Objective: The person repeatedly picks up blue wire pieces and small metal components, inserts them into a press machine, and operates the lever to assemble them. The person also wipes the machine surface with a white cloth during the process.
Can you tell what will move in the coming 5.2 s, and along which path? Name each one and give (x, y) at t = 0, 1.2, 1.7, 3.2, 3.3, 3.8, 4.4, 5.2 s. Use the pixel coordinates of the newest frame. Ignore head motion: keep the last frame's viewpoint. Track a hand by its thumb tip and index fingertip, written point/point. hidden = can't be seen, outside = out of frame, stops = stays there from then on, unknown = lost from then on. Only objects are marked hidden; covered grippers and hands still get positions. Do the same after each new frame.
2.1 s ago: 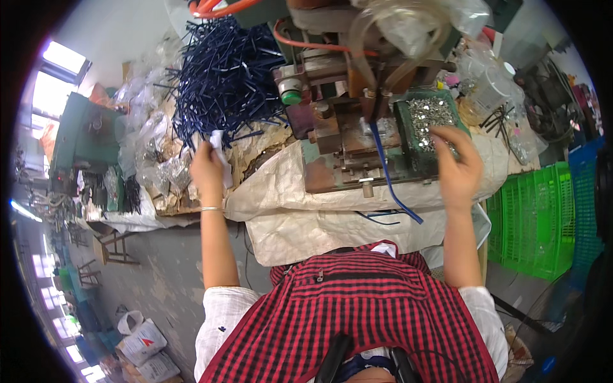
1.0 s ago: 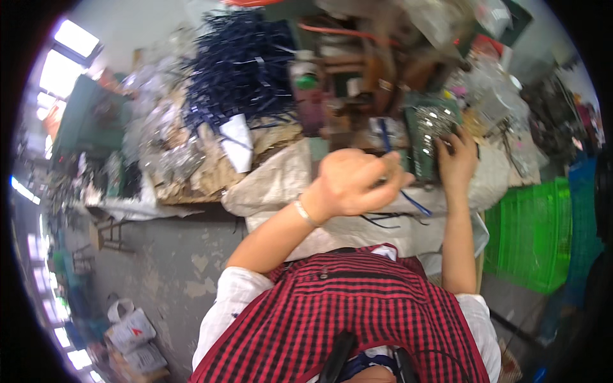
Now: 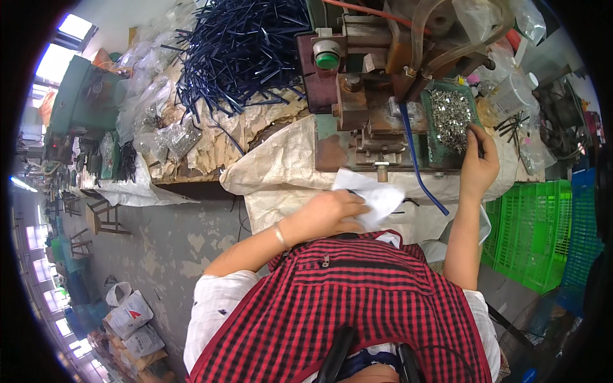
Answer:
white paper slip: (370, 197) (371, 206) (371, 206) (352, 192) (398, 206) (340, 203) stops
blue plastic strip: hidden hidden hidden hidden hidden hidden (392, 161) (416, 163)
left hand: (358, 227)/(370, 206) (409, 152)/(416, 150) (346, 198)/(356, 190) (330, 186)/(339, 191) (382, 215)/(372, 213) (214, 115)/(218, 111) (406, 133)/(420, 156) (232, 135)/(229, 130)
right hand: (470, 134)/(470, 127) (452, 119)/(458, 116) (453, 120)/(458, 117) (428, 107)/(440, 71) (435, 110)/(440, 76) (470, 137)/(472, 123) (453, 130)/(456, 128) (467, 122)/(468, 114)

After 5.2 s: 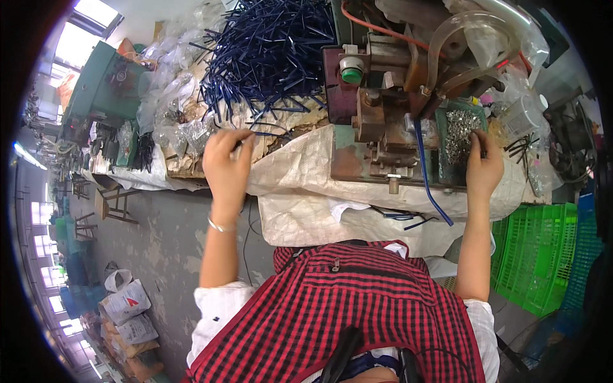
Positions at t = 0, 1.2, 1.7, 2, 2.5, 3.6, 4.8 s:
blue plastic strip: (424, 177) (394, 163) hidden hidden hidden hidden hidden
blue plastic strip: hidden (327, 114) (409, 171) (409, 171) (409, 171) hidden hidden
blue plastic strip: hidden hidden hidden hidden hidden (388, 182) (400, 177)
blue plastic strip: hidden hidden hidden hidden hidden (273, 134) (244, 148)
left hand: (251, 140)/(248, 135) (320, 119)/(313, 118) (419, 174)/(423, 175) (369, 200)/(372, 194) (259, 126)/(261, 122) (414, 180)/(416, 176) (239, 127)/(240, 115)
right hand: (476, 139)/(476, 131) (414, 112)/(430, 88) (460, 142)/(466, 136) (459, 133)/(463, 132) (471, 144)/(471, 138) (436, 128)/(442, 95) (482, 173)/(483, 167)

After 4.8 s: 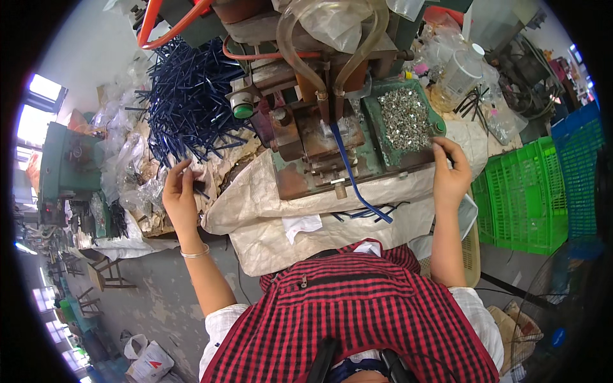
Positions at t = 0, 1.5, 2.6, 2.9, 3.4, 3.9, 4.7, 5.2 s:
blue plastic strip: (199, 191) (349, 173) (349, 173) (341, 168) hidden hidden hidden hidden
blue plastic strip: hidden hidden (238, 151) (237, 141) (348, 171) (352, 175) (352, 175) hidden
blue plastic strip: hidden hidden hidden hidden hidden hidden (214, 152) (291, 182)
left hand: (189, 173)/(187, 161) (328, 202)/(327, 196) (227, 142)/(240, 144) (209, 145)/(202, 145) (355, 167)/(353, 168) (205, 178)/(202, 172) (224, 147)/(220, 149) (305, 175)/(291, 176)
right hand: (434, 147)/(434, 140) (419, 119)/(419, 118) (347, 116)/(349, 105) (333, 112)/(344, 84) (402, 123)/(405, 114) (412, 115)/(412, 110) (367, 114)/(368, 100) (338, 117)/(346, 87)

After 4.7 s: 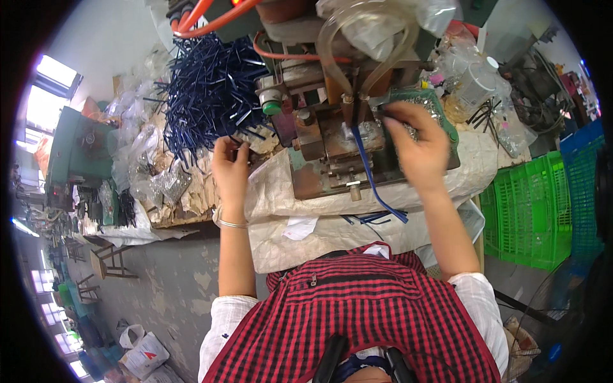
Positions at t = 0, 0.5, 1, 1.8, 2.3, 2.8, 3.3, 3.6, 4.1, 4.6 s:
blue plastic strip: (233, 147) (315, 180) (365, 176) (374, 176) (374, 176) hidden hidden hidden hidden hidden
blue plastic strip: hidden hidden hidden hidden hidden (334, 169) (377, 175) (370, 177) stops
left hand: (244, 143)/(239, 145) (328, 175)/(316, 174) (374, 180)/(371, 179) (216, 140)/(211, 151) (209, 159)/(206, 158) (332, 180)/(337, 170) (372, 173)/(372, 167) (180, 118)/(170, 121) (189, 108)/(198, 110) (219, 166)/(229, 151)
right hand: (388, 122)/(389, 107) (361, 122)/(370, 93) (403, 114)/(407, 111) (445, 149)/(445, 144) (375, 116)/(374, 94) (369, 137)/(370, 93) (426, 125)/(432, 119) (426, 125)/(431, 122) (437, 132)/(437, 126) (406, 124)/(406, 115)

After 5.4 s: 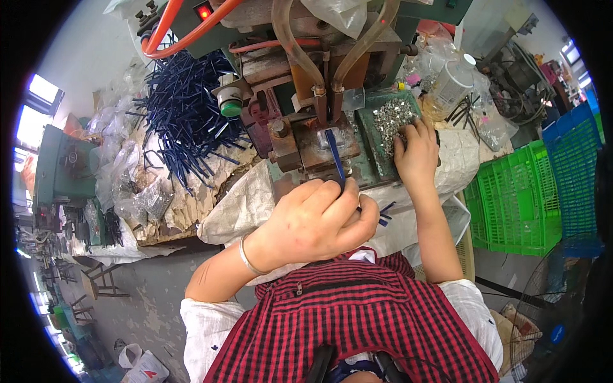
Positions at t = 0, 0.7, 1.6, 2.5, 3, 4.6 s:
blue plastic strip: hidden hidden (161, 148) (344, 181) (361, 184) hidden
left hand: (349, 206)/(359, 205) (159, 146)/(153, 143) (161, 145)/(160, 145) (343, 187)/(345, 186) (203, 202)/(201, 196) (358, 190)/(359, 181)
right hand: (399, 138)/(404, 131) (406, 122)/(407, 120) (360, 125)/(366, 109) (394, 134)/(397, 126) (428, 132)/(428, 127) (391, 132)/(395, 122)

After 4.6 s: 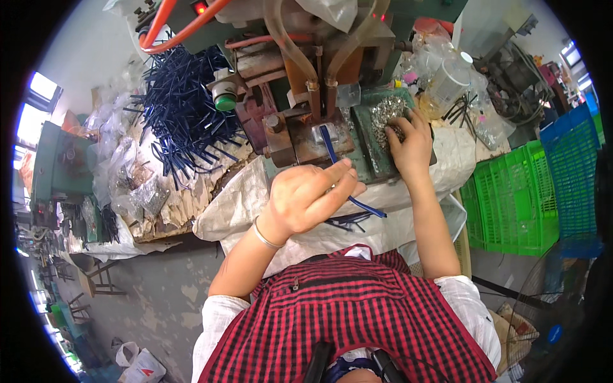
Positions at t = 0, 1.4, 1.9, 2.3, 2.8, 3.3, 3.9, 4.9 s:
blue plastic strip: (341, 178) (351, 230) (351, 230) (351, 230) (351, 230) (351, 230) hidden hidden
blue plastic strip: hidden (210, 152) (302, 203) (338, 176) (353, 180) (353, 180) (336, 181) hidden
blue plastic strip: hidden hidden hidden hidden hidden hidden (230, 150) (351, 179)
left hand: (353, 187)/(354, 176) (220, 145)/(216, 145) (306, 197)/(300, 193) (340, 180)/(340, 180) (165, 166)/(165, 162) (168, 162)/(163, 168) (223, 156)/(216, 153) (225, 196)/(223, 192)
right hand: (387, 129)/(391, 120) (348, 126)/(353, 109) (340, 137)/(344, 103) (382, 122)/(386, 116) (394, 118)/(396, 112) (422, 157)/(424, 149) (331, 123)/(336, 98) (410, 123)/(411, 120)

